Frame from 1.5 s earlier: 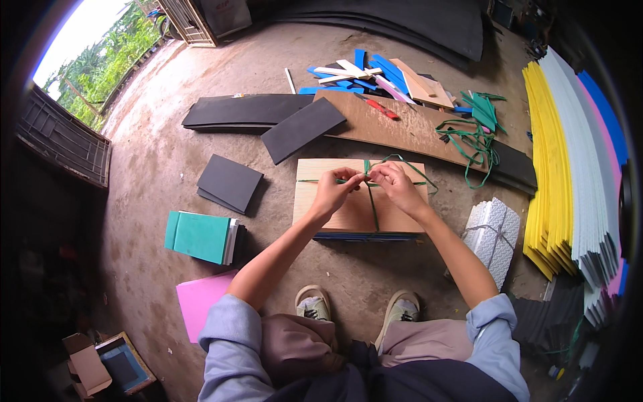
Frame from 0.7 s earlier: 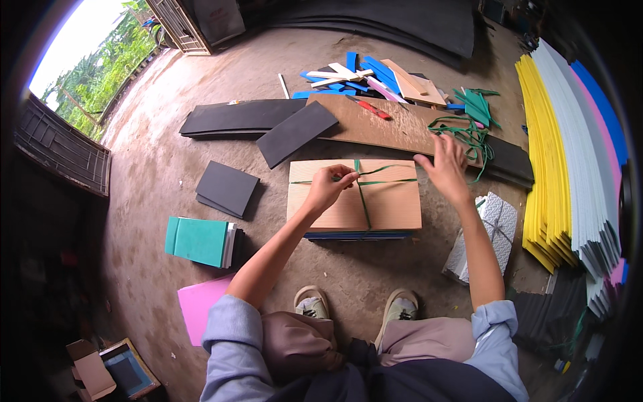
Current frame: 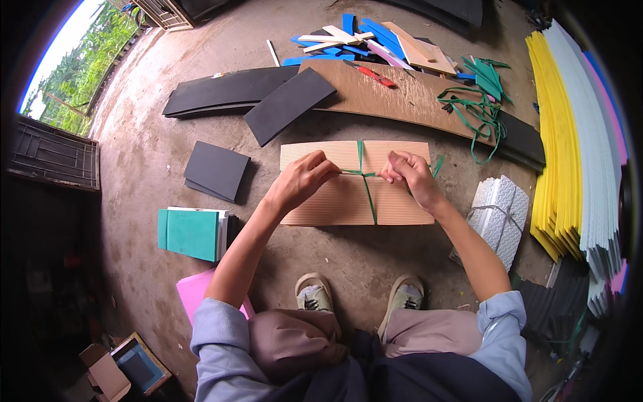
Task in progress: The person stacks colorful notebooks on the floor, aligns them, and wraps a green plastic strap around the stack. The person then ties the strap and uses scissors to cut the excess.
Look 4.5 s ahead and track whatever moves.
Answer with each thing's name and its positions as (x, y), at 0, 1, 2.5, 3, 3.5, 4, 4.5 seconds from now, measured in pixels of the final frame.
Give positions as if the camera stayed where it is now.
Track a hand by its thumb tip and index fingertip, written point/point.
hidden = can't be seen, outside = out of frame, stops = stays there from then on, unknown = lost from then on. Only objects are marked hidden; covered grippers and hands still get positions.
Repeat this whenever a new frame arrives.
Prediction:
left hand: (336, 179)/(339, 172) (348, 201)/(338, 193) (365, 168)/(364, 166) (356, 168)/(351, 166) (350, 170)/(345, 173) (353, 168)/(349, 166) (353, 169)/(351, 165)
right hand: (390, 157)/(395, 178) (395, 168)/(408, 190) (364, 128)/(371, 113) (360, 169)/(358, 164) (364, 172)/(365, 167) (361, 166)/(364, 164) (368, 167)/(367, 162)

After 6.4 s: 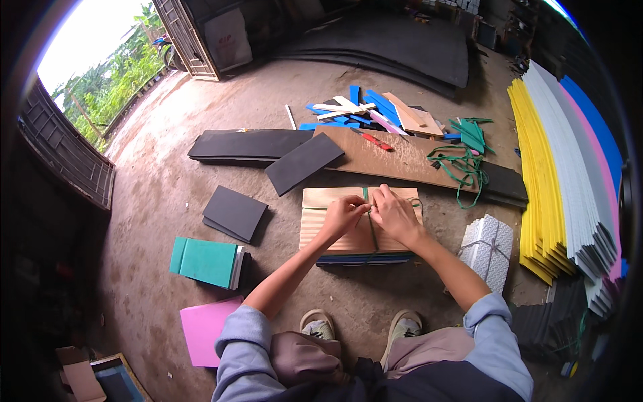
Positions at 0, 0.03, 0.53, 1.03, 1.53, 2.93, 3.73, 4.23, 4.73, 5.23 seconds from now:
left hand: (368, 207)/(365, 206) (368, 209)/(366, 207) (365, 204)/(363, 201) (361, 201)/(359, 199) (372, 192)/(357, 200) (359, 200)/(349, 195) (364, 203)/(352, 204) (348, 215)/(344, 211) (358, 190)/(348, 188) (365, 197)/(357, 189)
right hand: (373, 209)/(375, 203) (373, 210)/(376, 204) (377, 198)/(384, 197) (415, 170)/(425, 182) (411, 167)/(415, 182) (412, 195)/(412, 197) (453, 177)/(447, 194) (413, 201)/(412, 202) (447, 155)/(447, 162) (374, 147)/(375, 141)

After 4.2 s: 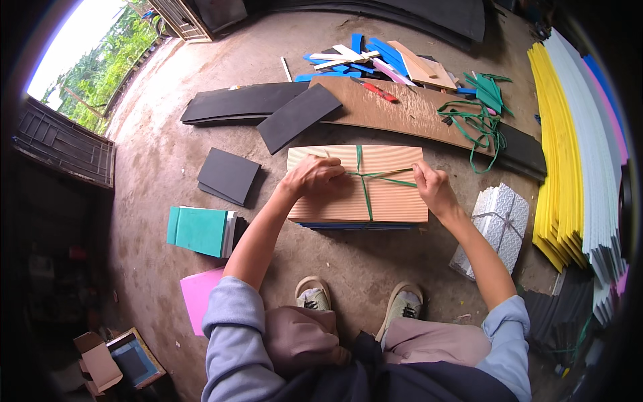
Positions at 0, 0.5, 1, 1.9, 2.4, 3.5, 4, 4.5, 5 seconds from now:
red utility knife: (379, 91) (379, 91) (377, 88) (382, 84) (393, 151) (367, 202) (360, 209) (357, 207) (398, 146)
left hand: (340, 180)/(337, 175) (351, 151)/(340, 148) (360, 159)/(351, 149) (358, 153)/(352, 148) (353, 175)/(350, 166) (340, 183)/(339, 194) (335, 183)/(334, 196) (317, 182)/(322, 197) (228, 139)/(234, 136)
right hand: (417, 166)/(416, 167) (460, 114)/(459, 121) (377, 100)/(378, 94) (375, 92)/(383, 91) (388, 170)/(395, 168) (374, 214)/(381, 210) (369, 224)/(377, 218) (365, 219)/(373, 215) (402, 146)/(390, 153)

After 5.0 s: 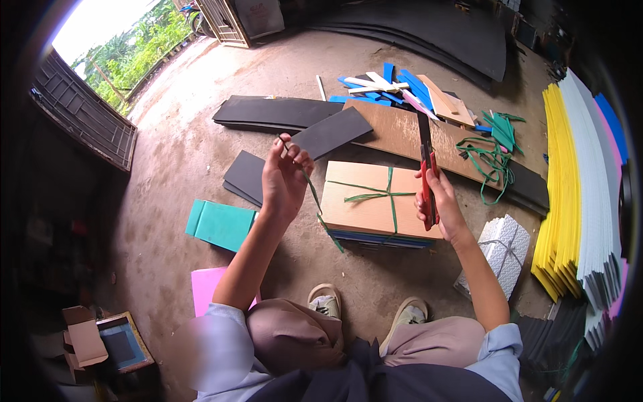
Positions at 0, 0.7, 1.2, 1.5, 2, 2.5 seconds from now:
red utility knife: (428, 171) (458, 241) (444, 258) stops
short green strap offcut: (314, 196) (423, 216) (443, 210) (476, 198) (499, 110) hidden
left hand: (284, 144)/(289, 143) (455, 200)/(456, 201) (440, 190)/(441, 188) (430, 160)/(429, 156) (415, 198)/(418, 188) (411, 189)/(413, 182)
right hand: (429, 171)/(418, 177) (455, 235)/(455, 239) (446, 217)/(448, 204) (476, 201)/(473, 206) (494, 111)/(492, 114) (438, 159)/(437, 154)

